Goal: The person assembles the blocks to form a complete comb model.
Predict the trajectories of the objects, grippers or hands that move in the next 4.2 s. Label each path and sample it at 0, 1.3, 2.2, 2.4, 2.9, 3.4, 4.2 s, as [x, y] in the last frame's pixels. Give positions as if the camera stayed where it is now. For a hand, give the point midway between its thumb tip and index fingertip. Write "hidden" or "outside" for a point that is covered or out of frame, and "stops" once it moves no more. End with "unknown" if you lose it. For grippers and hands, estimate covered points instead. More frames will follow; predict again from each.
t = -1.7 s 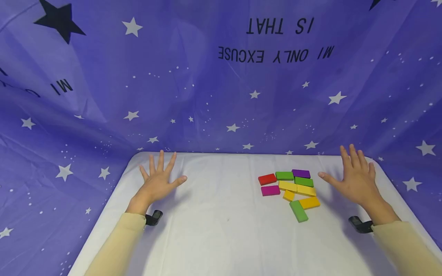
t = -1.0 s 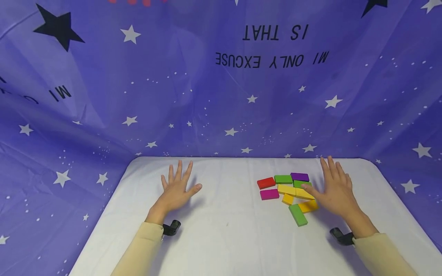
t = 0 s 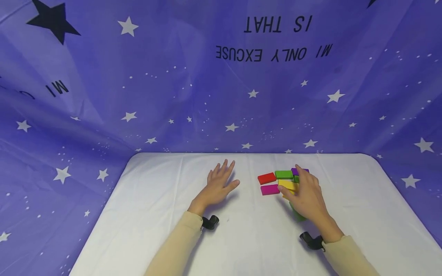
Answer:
red rectangular block: [267, 179] [267, 178] [254, 178] [245, 178] [238, 179] stops
left hand: [235, 171] [265, 179] [252, 181] [243, 181] [236, 177] stops
right hand: [288, 177] [270, 187] [269, 189] stops

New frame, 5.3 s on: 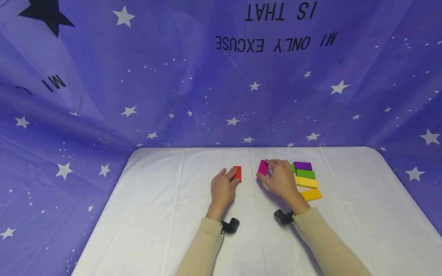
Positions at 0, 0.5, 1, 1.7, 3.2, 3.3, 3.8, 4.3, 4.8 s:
magenta rectangular block: [263, 168] [254, 161] [248, 159] [240, 157] stops
right hand: [261, 168] [252, 161] [245, 159] [238, 157] [238, 158] [238, 158] [238, 158] [240, 156] [257, 154]

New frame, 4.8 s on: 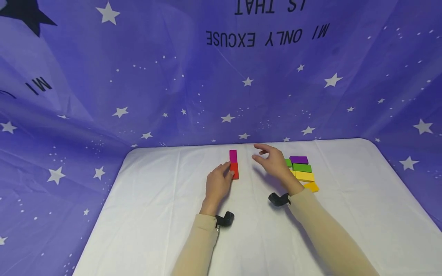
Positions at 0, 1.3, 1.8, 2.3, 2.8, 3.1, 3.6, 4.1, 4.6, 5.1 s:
green rectangular block: [298, 194] [298, 194] [297, 198] [297, 198] [295, 199] [291, 198] [280, 201] [268, 200] [258, 194] [250, 191]
right hand: [253, 151] [294, 186] [295, 198] [296, 199] [294, 200] [290, 200] [278, 202] [265, 201] [255, 195] [247, 193]

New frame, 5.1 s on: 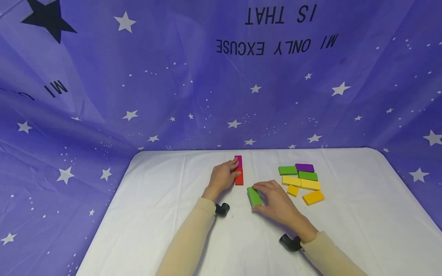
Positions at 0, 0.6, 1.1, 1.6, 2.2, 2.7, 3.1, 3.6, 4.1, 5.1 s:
green rectangular block: [255, 197] [247, 196] [243, 195] [243, 196] [240, 194] stops
right hand: [252, 199] [244, 198] [239, 198] [241, 199] [239, 197] [238, 195] [240, 193] [259, 184] [289, 183] [294, 192]

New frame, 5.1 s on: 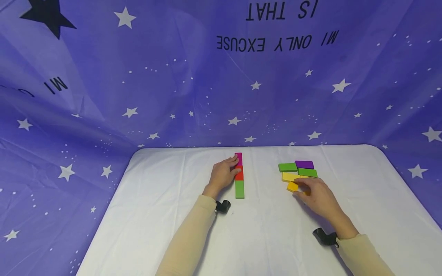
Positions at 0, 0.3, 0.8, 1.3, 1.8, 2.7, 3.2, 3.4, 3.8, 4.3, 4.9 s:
small yellow square block: [293, 186] [291, 189] [289, 188] [288, 188] [289, 187] [273, 192] [262, 195] [258, 196] [253, 197] [247, 201] [241, 204]
right hand: [294, 188] [292, 191] [289, 191] [287, 191] [287, 188] [271, 193] [260, 197] [256, 198] [252, 200] [245, 203] [240, 207]

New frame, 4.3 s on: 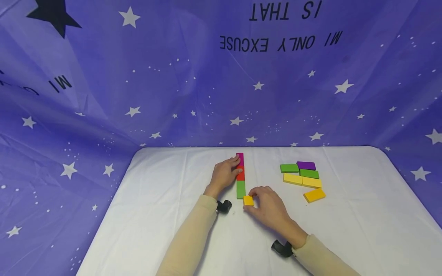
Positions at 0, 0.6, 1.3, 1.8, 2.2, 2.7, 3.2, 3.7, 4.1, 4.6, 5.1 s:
right hand: [246, 203] [241, 207] [244, 207] [242, 207] [242, 206] [241, 205] [251, 199] [276, 192] [294, 191] [312, 190] [315, 191]

